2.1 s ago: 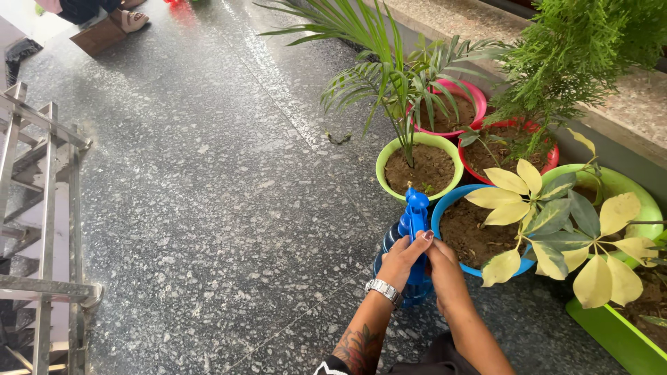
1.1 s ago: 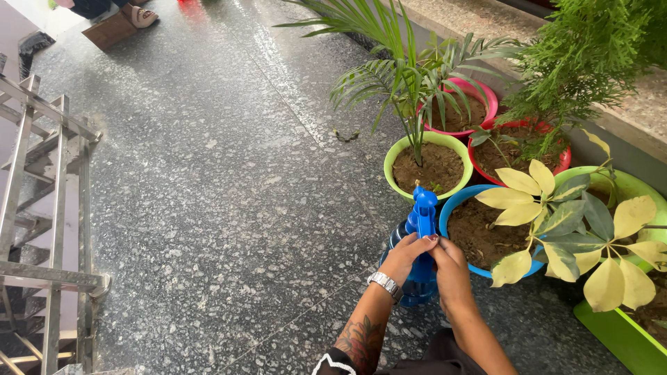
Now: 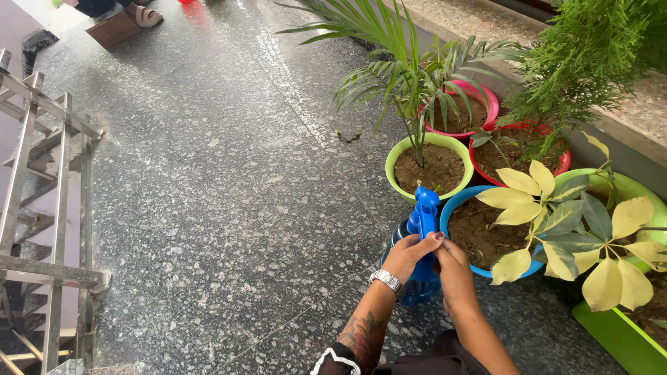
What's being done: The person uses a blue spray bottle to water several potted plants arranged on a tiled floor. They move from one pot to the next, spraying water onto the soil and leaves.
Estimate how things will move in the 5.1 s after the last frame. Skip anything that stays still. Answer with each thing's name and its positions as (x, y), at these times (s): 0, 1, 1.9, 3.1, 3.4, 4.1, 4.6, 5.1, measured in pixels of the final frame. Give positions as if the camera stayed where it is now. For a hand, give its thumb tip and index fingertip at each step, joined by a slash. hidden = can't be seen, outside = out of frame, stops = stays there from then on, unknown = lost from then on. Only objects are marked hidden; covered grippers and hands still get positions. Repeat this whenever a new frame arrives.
blue spray bottle: (417, 246) (418, 246) (418, 247) (429, 277) (444, 276) (477, 304) (476, 293) (501, 312)
left hand: (436, 235)/(435, 245) (434, 236)/(437, 243) (431, 237)/(436, 244) (452, 250)/(446, 261) (488, 255)/(475, 259) (521, 311)/(486, 316) (523, 291)/(506, 287) (573, 294)/(517, 294)
right hand: (437, 237)/(424, 245) (432, 239)/(421, 244) (432, 239)/(422, 248) (451, 255)/(438, 265) (477, 267)/(457, 268) (515, 292)/(477, 288) (514, 278)/(483, 273) (549, 278)/(533, 284)

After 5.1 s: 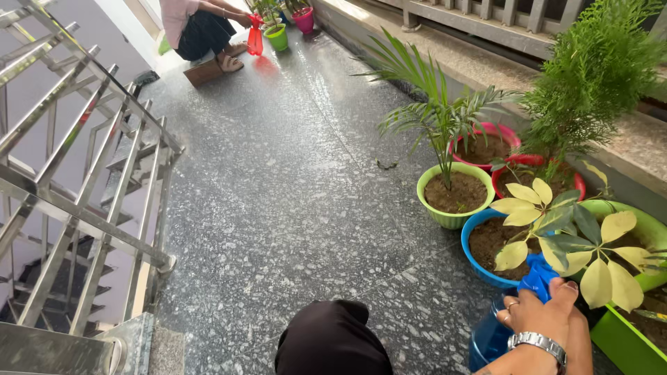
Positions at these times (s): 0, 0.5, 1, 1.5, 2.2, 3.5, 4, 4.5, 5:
left hand: (576, 288)/(530, 294) (570, 304)/(529, 307) (556, 292)/(521, 302) (571, 292)/(533, 303) (567, 288)/(540, 302) (569, 288)/(539, 299) (569, 291)/(540, 299) (572, 293)/(546, 300) (571, 297)/(543, 298)
right hand: (564, 289)/(550, 297) (552, 301)/(542, 316) (542, 292)/(528, 303) (554, 290)/(544, 298) (551, 292)/(539, 302) (559, 284)/(543, 299) (560, 286)/(546, 301) (564, 287)/(552, 297) (560, 284)/(547, 294)

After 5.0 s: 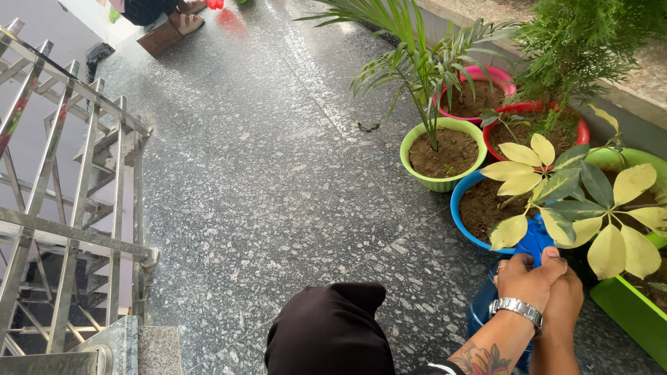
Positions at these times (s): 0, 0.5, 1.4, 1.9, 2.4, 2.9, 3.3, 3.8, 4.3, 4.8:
blue spray bottle: (515, 277) (516, 279) (516, 280) (516, 282) (516, 281) (517, 282) (516, 281) (525, 292) (520, 295) (518, 294)
left hand: (565, 264)/(535, 264) (572, 265)/(543, 268) (564, 264)/(539, 266) (569, 266)/(542, 266) (570, 265)/(542, 267) (570, 263)/(543, 268) (568, 261)/(540, 269) (590, 272)/(552, 277) (584, 274)/(542, 281) (585, 274)/(539, 278)
right hand: (553, 250)/(539, 261) (556, 260)/(548, 265) (556, 257)/(542, 266) (558, 258)/(543, 270) (559, 260)/(544, 270) (559, 259)/(547, 268) (564, 256)/(543, 268) (580, 269)/(556, 277) (563, 268)/(551, 283) (568, 265)/(548, 282)

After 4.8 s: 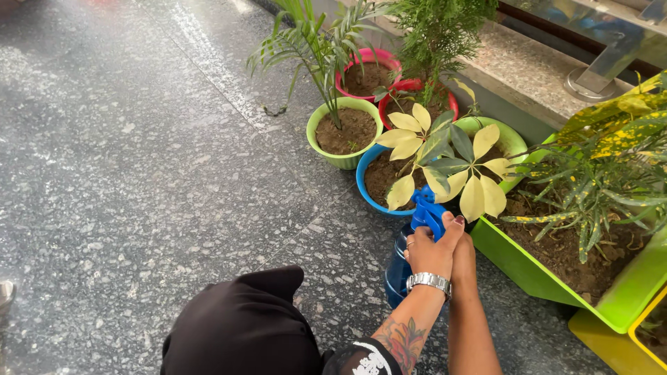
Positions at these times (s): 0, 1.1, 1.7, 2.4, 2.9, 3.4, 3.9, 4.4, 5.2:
blue spray bottle: (418, 250) (415, 242) (417, 244) (419, 244) (419, 246) (431, 263) (502, 279) (533, 306) (534, 295)
left hand: (462, 222)/(433, 233) (451, 218)/(433, 233) (453, 220)/(438, 236) (455, 220)/(439, 233) (452, 220)/(438, 235) (478, 236)/(454, 250) (562, 284)/(521, 275) (637, 324)/(570, 298) (656, 315)/(585, 295)
right hand: (452, 218)/(440, 235) (450, 222)/(440, 231) (447, 219)/(440, 235) (452, 222)/(437, 234) (452, 223)/(438, 235) (466, 241)/(454, 255) (554, 277)/(524, 279) (606, 294)/(563, 305) (632, 308)/(607, 317)

